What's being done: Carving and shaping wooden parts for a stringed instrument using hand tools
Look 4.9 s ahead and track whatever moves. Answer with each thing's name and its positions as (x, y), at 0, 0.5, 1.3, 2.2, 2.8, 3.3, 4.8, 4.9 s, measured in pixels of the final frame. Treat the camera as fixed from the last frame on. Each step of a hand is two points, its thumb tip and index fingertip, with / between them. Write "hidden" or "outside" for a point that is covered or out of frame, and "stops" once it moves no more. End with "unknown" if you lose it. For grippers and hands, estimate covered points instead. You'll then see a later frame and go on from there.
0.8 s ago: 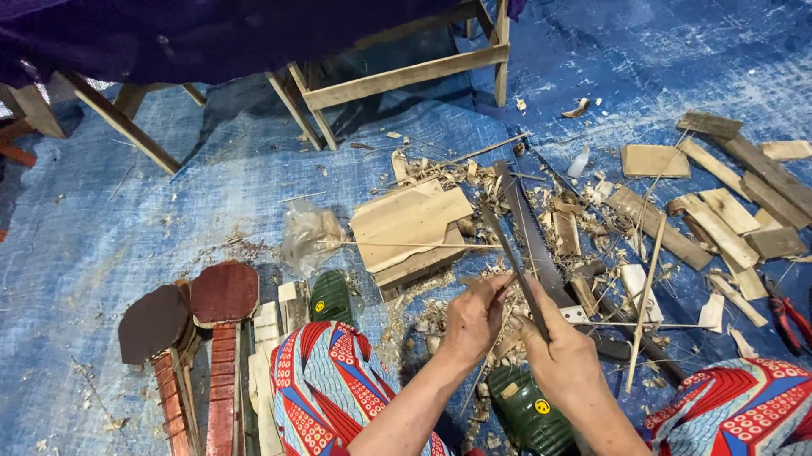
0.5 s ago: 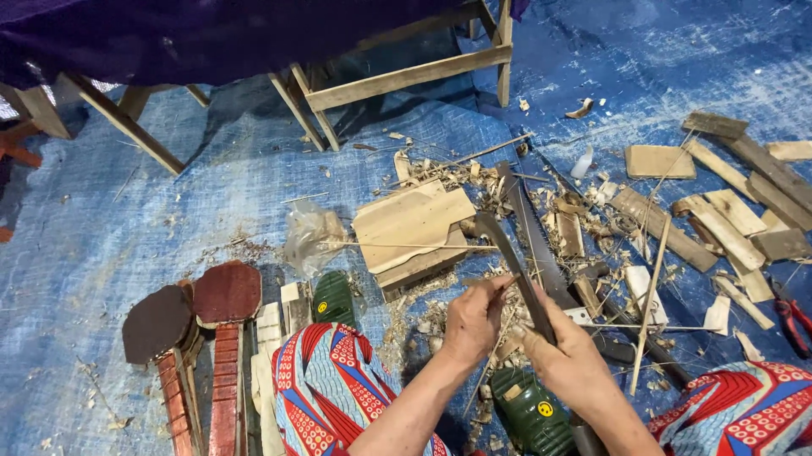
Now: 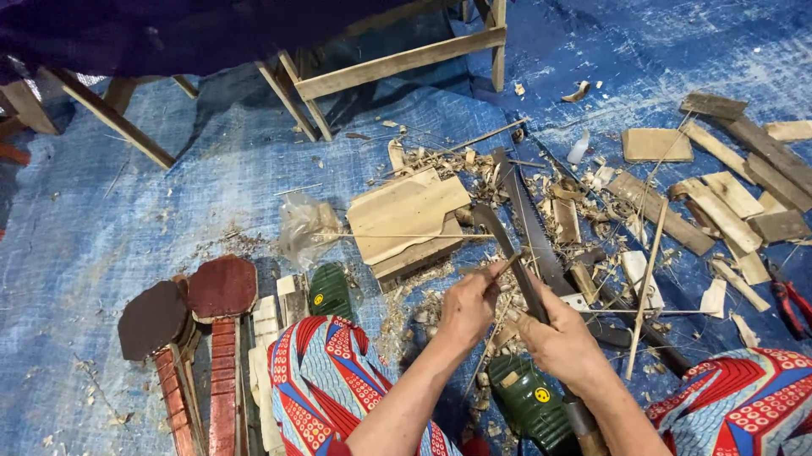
long curved-tip knife: (534, 303) (531, 306) (531, 304) (511, 307) (503, 311) (508, 316) (499, 315) (498, 318)
thin bamboo strip: (496, 323) (497, 322) (501, 306) (476, 271) (466, 267) stops
left hand: (493, 281)/(493, 297) (495, 281)/(494, 288) (517, 252)/(515, 238) (484, 238)/(481, 231) (472, 226)/(471, 219) (473, 233)/(470, 220) (466, 226)/(463, 224) (466, 227)/(463, 225)
right hand: (515, 315)/(516, 268) (516, 316)/(511, 276) (525, 314)/(525, 290) (494, 320)/(485, 316) (495, 322)/(487, 317) (498, 332)/(486, 316) (497, 336)/(488, 330) (496, 338)/(486, 335)

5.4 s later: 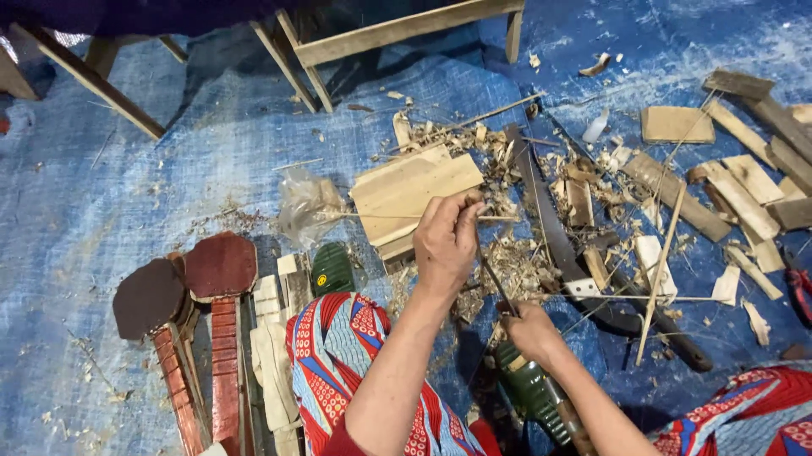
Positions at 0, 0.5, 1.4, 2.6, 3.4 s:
long curved-tip knife: (507, 301) (505, 304) (481, 338) stops
thin bamboo strip: (481, 257) (481, 255) (418, 280) (409, 279) (365, 271)
left hand: (480, 202)/(478, 198) (465, 211)/(483, 218) (368, 205)/(393, 207) (341, 197)/(365, 193) (262, 209)/(297, 207)
right hand: (502, 320)/(495, 315) (506, 331)/(488, 317) (485, 368)/(466, 345) (486, 372)/(472, 352) (489, 370)/(479, 352)

